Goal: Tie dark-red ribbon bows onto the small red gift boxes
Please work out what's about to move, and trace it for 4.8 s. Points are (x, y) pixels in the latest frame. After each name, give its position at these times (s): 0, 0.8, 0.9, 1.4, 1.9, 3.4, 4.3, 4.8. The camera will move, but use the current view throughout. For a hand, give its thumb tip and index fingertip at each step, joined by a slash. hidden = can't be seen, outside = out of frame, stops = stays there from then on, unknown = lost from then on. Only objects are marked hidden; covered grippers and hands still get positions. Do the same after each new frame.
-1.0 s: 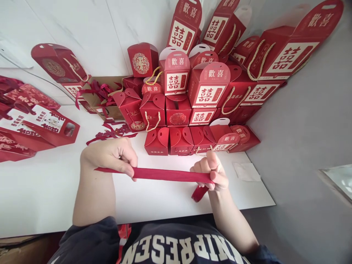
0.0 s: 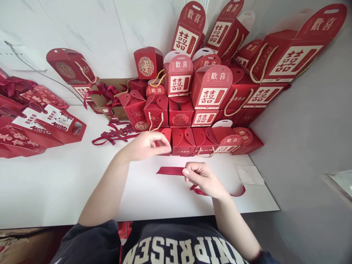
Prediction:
dark-red satin ribbon: (199, 191) (199, 189) (200, 190) (186, 186) (178, 185) (207, 191) stops
small red petal-top gift box: (164, 139) (164, 148) (164, 156) (162, 170) (161, 171) (153, 174) (156, 176) (157, 179)
left hand: (172, 151)/(170, 150) (165, 143)/(162, 146) (165, 151)/(162, 156) (159, 166)/(163, 165) (160, 169)/(164, 168) (139, 164)/(144, 163) (147, 170)/(148, 164) (147, 167)/(150, 170)
right hand: (183, 171)/(188, 183) (193, 168)/(187, 174) (192, 168)/(187, 172) (176, 170)/(174, 176) (170, 171)/(170, 178) (148, 168)/(149, 175) (157, 161)/(157, 161) (153, 165)/(152, 165)

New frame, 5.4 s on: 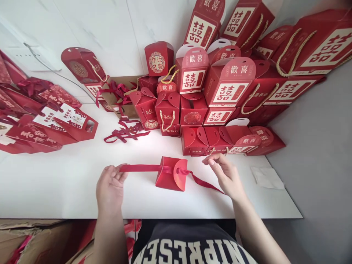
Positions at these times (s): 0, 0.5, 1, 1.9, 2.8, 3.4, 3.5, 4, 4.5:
dark-red satin ribbon: (187, 173) (181, 174) (198, 170) (188, 172) (206, 151) (206, 152) (206, 154) (205, 157) (206, 157)
small red petal-top gift box: (172, 174) (172, 175) (192, 173) (194, 175) (199, 181) stops
left hand: (115, 167)/(114, 171) (168, 177)/(162, 162) (178, 166)/(174, 166) (113, 180)/(122, 176) (220, 137)/(209, 146) (220, 137)/(205, 141) (220, 139)/(206, 142) (220, 143)/(205, 145) (221, 143)/(206, 145)
right hand: (209, 162)/(206, 164) (190, 173)/(189, 169) (209, 160)/(209, 161) (242, 151)/(244, 148) (226, 134)/(232, 121) (229, 132)/(230, 119) (230, 129)/(223, 125) (230, 131)/(220, 141) (235, 131)/(222, 140)

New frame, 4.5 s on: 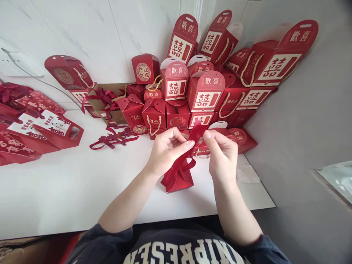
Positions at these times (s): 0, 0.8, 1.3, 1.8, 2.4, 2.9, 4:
dark-red satin ribbon: (184, 156) (194, 149) (184, 149) (184, 149) (178, 162) (180, 163) (162, 178)
left hand: (196, 143)/(185, 146) (179, 189)/(188, 160) (179, 182)/(184, 177) (181, 178)/(185, 176) (182, 176)/(185, 176) (183, 176)/(183, 176) (185, 174)/(180, 177)
right hand: (206, 133)/(198, 141) (210, 132)/(210, 143) (190, 136)/(191, 145) (190, 132)/(189, 142) (191, 160)/(186, 163) (185, 160)/(185, 160) (176, 176)/(174, 171)

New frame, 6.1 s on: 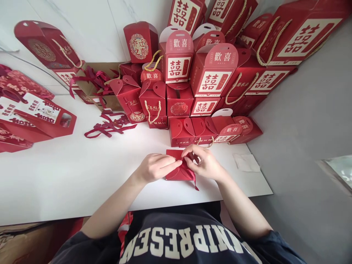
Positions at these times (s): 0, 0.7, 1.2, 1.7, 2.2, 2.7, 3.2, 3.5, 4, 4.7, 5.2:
dark-red satin ribbon: (186, 165) (190, 155) (186, 160) (182, 163) (181, 164) (180, 163) (179, 164) (179, 165) (178, 165) (177, 166) (180, 165)
left hand: (175, 164)/(180, 164) (175, 164)/(181, 164) (176, 166)/(183, 166) (179, 168)/(178, 162) (175, 165)/(170, 167) (171, 163)/(160, 171) (171, 162)/(160, 170) (171, 163)/(160, 170) (171, 162)/(160, 169) (161, 170)/(154, 175) (172, 171)/(168, 174)
right hand: (187, 160)/(182, 158) (208, 149)/(201, 149) (194, 158)/(192, 156) (189, 160)/(189, 161) (200, 161)/(194, 160) (201, 154)/(196, 158) (192, 170)/(198, 172) (188, 161)/(195, 163) (193, 162)/(195, 174) (194, 164)/(199, 170) (194, 164)/(198, 170)

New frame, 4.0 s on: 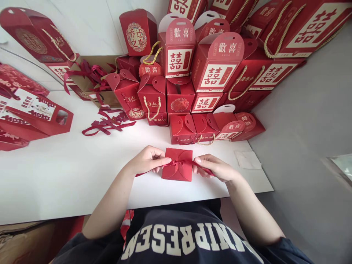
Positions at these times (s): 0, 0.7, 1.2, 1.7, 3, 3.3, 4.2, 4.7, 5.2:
left hand: (172, 160)/(160, 168) (161, 169)/(154, 173) (173, 171)/(168, 173) (181, 166)/(180, 161) (166, 162)/(156, 169) (167, 164)/(159, 168) (156, 171)/(154, 173) (175, 166)/(175, 167) (165, 165)/(161, 170)
right hand: (194, 160)/(196, 173) (195, 163)/(200, 168) (195, 163)/(199, 169) (193, 168)/(189, 169) (200, 150)/(197, 166) (192, 162)/(200, 167) (190, 162)/(198, 175) (188, 161)/(196, 172) (192, 160)/(197, 167)

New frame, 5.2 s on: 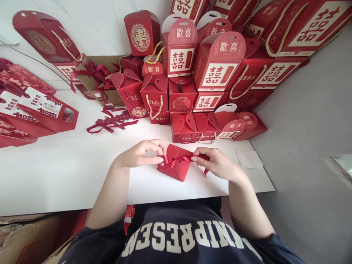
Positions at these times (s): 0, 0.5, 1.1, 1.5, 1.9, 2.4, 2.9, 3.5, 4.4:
left hand: (166, 161)/(162, 166) (164, 161)/(153, 167) (167, 168)/(167, 169) (178, 158)/(179, 158) (178, 162)/(179, 158) (178, 158)/(174, 156) (177, 156)/(168, 156) (177, 151)/(171, 158) (180, 159)/(173, 155)
right hand: (193, 157)/(197, 164) (192, 155)/(198, 162) (191, 155)/(197, 162) (193, 162)/(194, 166) (180, 158)/(173, 158) (182, 153)/(181, 155) (178, 159)/(179, 154) (184, 155)/(182, 156) (184, 157)/(181, 160)

